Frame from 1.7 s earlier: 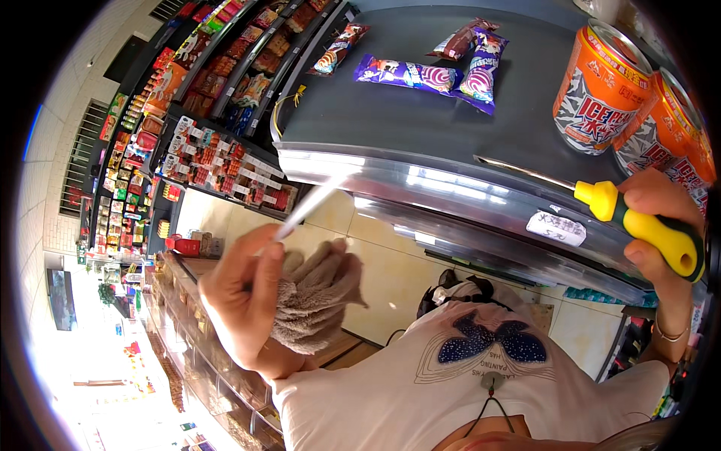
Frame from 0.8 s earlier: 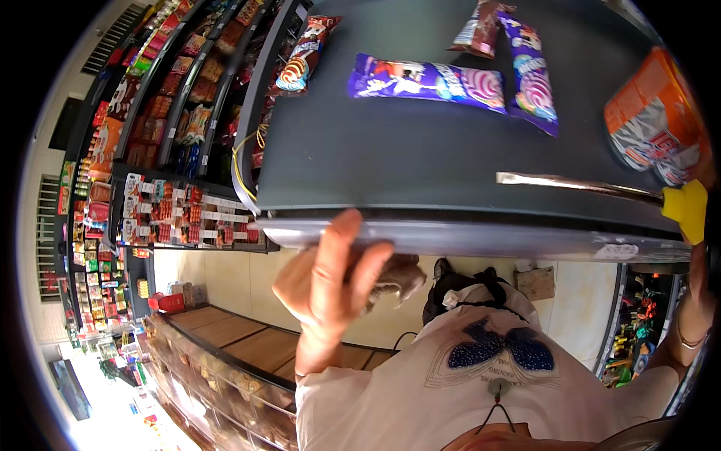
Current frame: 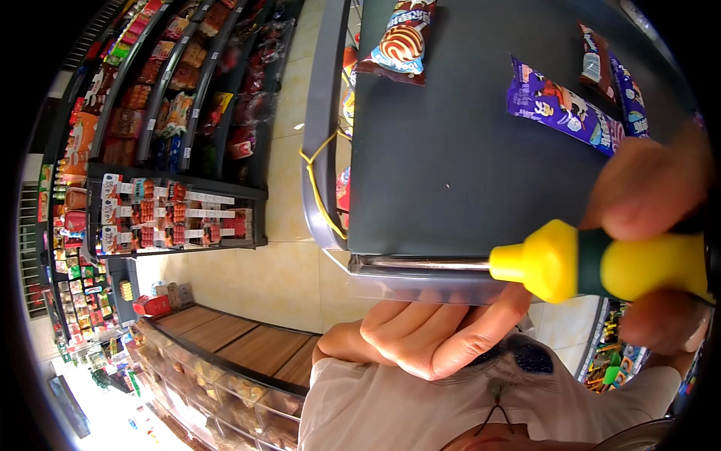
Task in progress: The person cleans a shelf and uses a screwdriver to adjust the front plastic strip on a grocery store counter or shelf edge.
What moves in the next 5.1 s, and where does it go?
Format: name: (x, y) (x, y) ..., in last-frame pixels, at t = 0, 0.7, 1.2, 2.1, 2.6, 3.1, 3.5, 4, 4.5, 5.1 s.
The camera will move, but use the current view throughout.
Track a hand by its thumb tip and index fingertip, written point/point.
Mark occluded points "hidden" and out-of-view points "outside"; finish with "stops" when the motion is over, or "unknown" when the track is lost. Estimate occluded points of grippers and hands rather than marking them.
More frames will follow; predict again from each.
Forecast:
yellow and green screwdriver: (552, 263) hidden hidden hidden hidden hidden hidden hidden hidden (697, 287)
grey-brown cleaning cloth: hidden hidden hidden hidden (462, 331) (672, 339) (686, 322) (683, 321) hidden (704, 273)
clear plastic shelf-edge strip: (473, 289) (539, 299) (569, 300) (561, 333) (616, 236) stops
left hand: (489, 285)/(520, 271) (471, 292)/(462, 263) (458, 297)/(434, 258) (475, 310)/(435, 249) (457, 336)/(378, 284) unknown

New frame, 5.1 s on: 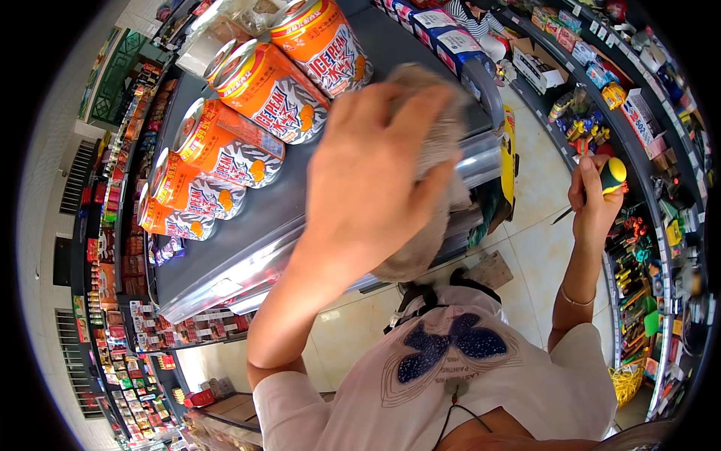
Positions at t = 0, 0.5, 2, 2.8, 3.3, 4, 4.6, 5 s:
yellow and green screwdriver: (606, 178) (663, 235) hidden (463, 38) (523, 26) (373, 43) (386, 62) (375, 38)
grey-brown cleaning cloth: (430, 169) (573, 218) (322, 277) (328, 292) stops
clear plastic shelf-edge strip: (282, 257) (282, 257) (280, 251) (317, 247) (331, 243) (329, 241) stops
left hand: (441, 151)/(440, 94) (564, 267)/(575, 250) (312, 266)/(303, 246) (336, 286)/(301, 251) (335, 292)/(300, 252) stops
right hand: (584, 158)/(586, 163) (650, 206)/(642, 217) unknown

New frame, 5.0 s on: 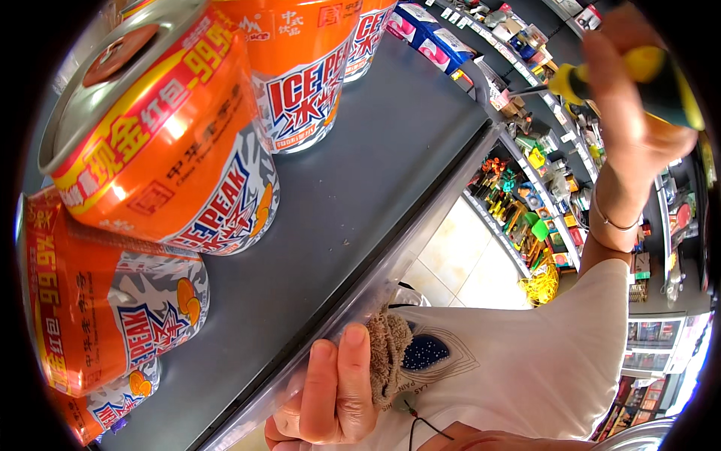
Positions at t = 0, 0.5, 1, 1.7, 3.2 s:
yellow and green screwdriver: (608, 83) (577, 141) (543, 170) (599, 96) (475, 303)
clear plastic shelf-edge strip: (366, 299) (356, 314) (359, 314) (369, 301) (276, 410)
left hand: (374, 351)/(328, 329) (354, 357)/(342, 339) (362, 356)/(343, 335) (371, 356)/(332, 340) (370, 329)/(376, 327)
right hand: (531, 80)/(571, 88) (640, 129)/(644, 111) (641, 125)/(609, 93) (612, 51)/(610, 50) (666, 285)/(638, 272)

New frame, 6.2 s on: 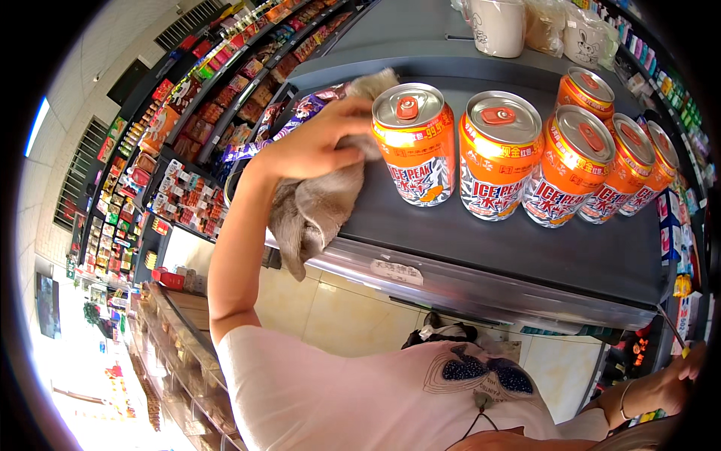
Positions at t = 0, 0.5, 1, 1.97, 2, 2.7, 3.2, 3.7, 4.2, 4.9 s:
yellow and green screwdriver: hidden hidden (682, 305) (677, 299) (677, 299) (671, 318) (666, 300) hidden (565, 418) (677, 270)
grey-brown cleaning cloth: (321, 192) (338, 212) (362, 221) (404, 180) (394, 176) (319, 253) (595, 317) (609, 383) (599, 391) (620, 296)
orange Ice Peak can: (415, 144) (415, 144) (412, 142) (331, 97) (331, 97) (331, 97) (331, 97) (331, 97) (331, 97) (350, 124)
left hand: (359, 153)/(389, 131) (319, 199)/(322, 196) (426, 169)/(375, 68) (406, 172)/(433, 137) (409, 147)/(427, 114) (313, 249)/(334, 211) (584, 313)/(610, 273) (609, 413)/(618, 404) (557, 416)/(602, 383) (362, 84)/(363, 76)

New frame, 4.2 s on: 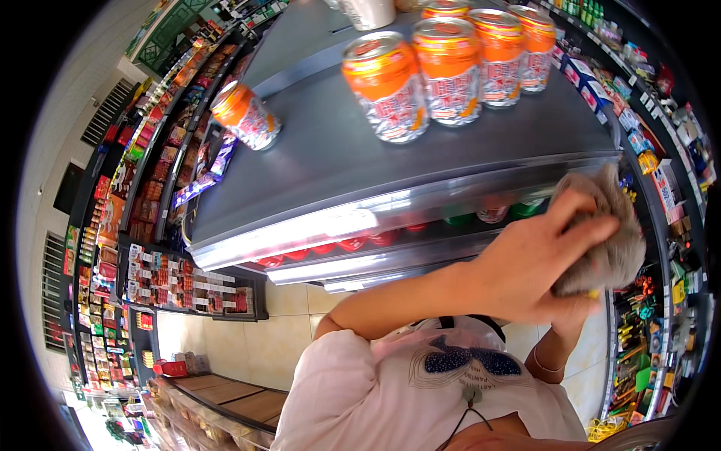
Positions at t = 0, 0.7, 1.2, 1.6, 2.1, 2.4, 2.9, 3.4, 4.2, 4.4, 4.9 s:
yellow and green screwdriver: (593, 295) (611, 107) (591, 101) (588, 101) stops
grey-brown cleaning cloth: (603, 231) (573, 161) (567, 162) (569, 161) (567, 162) (568, 162) (571, 160) (570, 161) (567, 163) (573, 164) (567, 160)
orange Ice Peak can: (246, 116) (266, 124) (308, 129) stops
orange Ice Peak can: (448, 71) (448, 71) (448, 71) (448, 71) (388, 72) (378, 59) (397, 54) (304, 56) (318, 51) stops
orange Ice Peak can: (445, 10) (445, 10) (445, 10) (445, 10) (445, 10) (445, 10) (445, 10) (445, 10) (446, 35) (394, 52) (339, 37)
left hand: (580, 283)/(600, 220) (266, 86)/(267, 83) (393, 73)/(360, 15) (412, 78)/(394, 13) (350, 45)/(353, 38) (346, 60)/(359, 33) (376, 78)/(365, 48) (327, 46)/(308, 61) (429, 46)/(440, 11) (373, 60)/(379, 28) (480, 63)/(486, 19)
right hand: (595, 284)/(613, 225) (589, 113)/(596, 100) (578, 118)/(578, 98) (575, 115)/(578, 93) (578, 117)/(581, 98) (578, 116)/(580, 96) (578, 117)/(578, 94) (577, 116)/(581, 92) (575, 116)/(579, 97) (577, 115)/(580, 92) (577, 113)/(580, 89)

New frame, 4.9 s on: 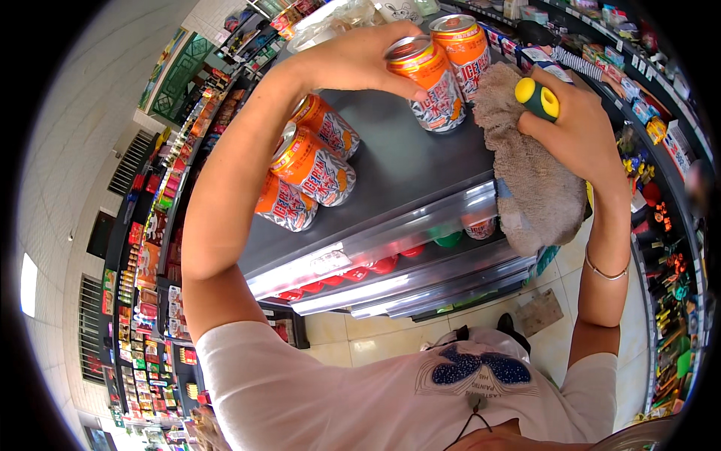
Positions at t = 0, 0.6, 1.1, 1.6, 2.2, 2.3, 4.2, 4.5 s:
yellow and green screwdriver: (536, 99) (538, 97) (536, 98) (536, 97) (648, 191) (659, 167) (679, 136) (619, 132)
grey-brown cleaning cloth: (530, 167) (534, 166) (532, 169) (529, 171) (408, 197) (371, 167) (453, 195) (445, 199)
clear plastic shelf-edge strip: (375, 240) (375, 240) (375, 240) (375, 240) (375, 240) (375, 240) (514, 248) (510, 252)
orange Ice Peak can: (427, 85) (327, 103) (303, 82) (303, 82) (303, 82) (303, 82) hidden hidden
orange Ice Peak can: (463, 55) (463, 55) (463, 55) (350, 125) (327, 98) stops
left hand: (418, 95)/(423, 43) (326, 87)/(315, 72) (464, 56)/(470, 5) (371, 101)/(370, 54) (429, 237)/(360, 185) (414, 205)/(329, 155) (484, 249)/(506, 193) (496, 232)/(504, 201)
right hand: (528, 114)/(531, 84) (528, 112)/(533, 80) (527, 115)/(530, 87) (527, 114)/(528, 79) (596, 187)/(605, 165) (617, 150)/(623, 141) unknown

